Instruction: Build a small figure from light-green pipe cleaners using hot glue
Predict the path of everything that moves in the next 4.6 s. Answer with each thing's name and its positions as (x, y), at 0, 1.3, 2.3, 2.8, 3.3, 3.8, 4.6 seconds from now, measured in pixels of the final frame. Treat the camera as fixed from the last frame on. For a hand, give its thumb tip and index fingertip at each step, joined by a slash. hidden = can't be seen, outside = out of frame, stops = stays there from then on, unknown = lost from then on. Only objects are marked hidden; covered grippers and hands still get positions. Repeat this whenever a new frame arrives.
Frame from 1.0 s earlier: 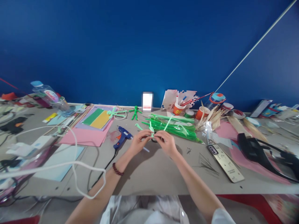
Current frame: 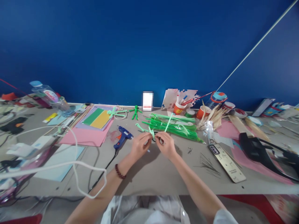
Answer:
left hand: (150, 139)/(154, 139) (150, 138)/(153, 136) (150, 140)/(154, 139) (150, 138)/(151, 137) (150, 138)/(151, 138) (151, 139)/(154, 138) (149, 132)/(147, 132)

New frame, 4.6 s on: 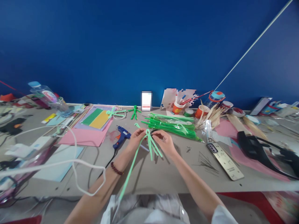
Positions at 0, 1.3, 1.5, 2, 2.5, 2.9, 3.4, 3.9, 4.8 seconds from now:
left hand: (148, 132)/(146, 132) (153, 139)/(152, 139) (152, 139)/(152, 138) (153, 142)/(152, 141) (152, 138)/(151, 138) (152, 135)/(151, 138) (152, 136)/(150, 136) stops

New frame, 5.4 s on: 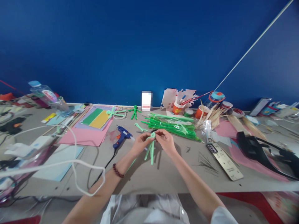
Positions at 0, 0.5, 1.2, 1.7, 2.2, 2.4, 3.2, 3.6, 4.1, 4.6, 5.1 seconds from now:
left hand: (154, 138)/(154, 138) (155, 140)/(154, 143) (155, 140)/(154, 142) (156, 141)/(155, 144) (152, 137)/(154, 137) (152, 137)/(153, 137) (153, 138)/(153, 139) (152, 137)/(152, 138) (152, 137)/(153, 139) (152, 136)/(151, 137) (151, 135)/(150, 137)

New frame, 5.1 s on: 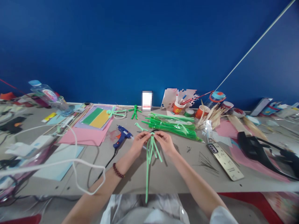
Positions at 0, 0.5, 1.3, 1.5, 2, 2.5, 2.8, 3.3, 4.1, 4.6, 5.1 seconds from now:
light-green pipe cleaner figure: (152, 141) (153, 141) (153, 140) (153, 140) (153, 140) (153, 140) (153, 140) (153, 140) (152, 138) (146, 132) (153, 137)
left hand: (151, 135)/(151, 136) (152, 135)/(152, 138) (151, 135)/(151, 136) (152, 134)/(150, 135) (153, 135)/(152, 137) (153, 136)/(151, 137) (152, 135)/(152, 137) (152, 136)/(150, 135) (151, 135)/(150, 134) (145, 130)/(141, 127) (153, 137)/(150, 134)

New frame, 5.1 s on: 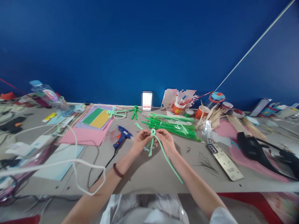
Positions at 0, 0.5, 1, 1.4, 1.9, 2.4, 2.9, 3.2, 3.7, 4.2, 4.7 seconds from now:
left hand: (153, 137)/(150, 134) (153, 137)/(151, 135) (156, 140)/(154, 141) (156, 141)/(154, 142) (152, 136)/(151, 134) (151, 135)/(151, 136) (151, 135)/(151, 135) (151, 135)/(151, 136) (151, 135)/(152, 135) (152, 136)/(151, 135) (149, 137)/(151, 137)
right hand: (157, 133)/(157, 132) (156, 135)/(156, 136) (156, 135)/(156, 139) (156, 136)/(154, 139) (155, 135)/(154, 136) stops

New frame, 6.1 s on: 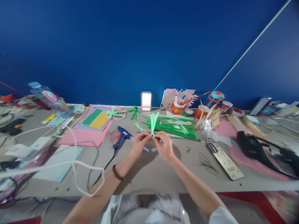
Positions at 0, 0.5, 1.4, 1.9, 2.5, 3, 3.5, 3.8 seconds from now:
light-green pipe cleaner figure: (153, 129) (153, 129) (153, 133) (153, 134) (152, 135) (150, 133) (147, 131) (147, 132)
left hand: (151, 136)/(150, 138) (151, 136)/(151, 137) (149, 134)/(150, 135) (152, 137)/(151, 136) (151, 136)/(151, 134) (150, 135)/(151, 134) (147, 132)/(147, 134) (146, 131)/(146, 135)
right hand: (154, 138)/(153, 140) (154, 135)/(154, 138) (156, 137)/(154, 135) (156, 137)/(154, 137) (155, 136)/(154, 135) (156, 138)/(154, 133) (156, 136)/(153, 133) (156, 136)/(153, 137)

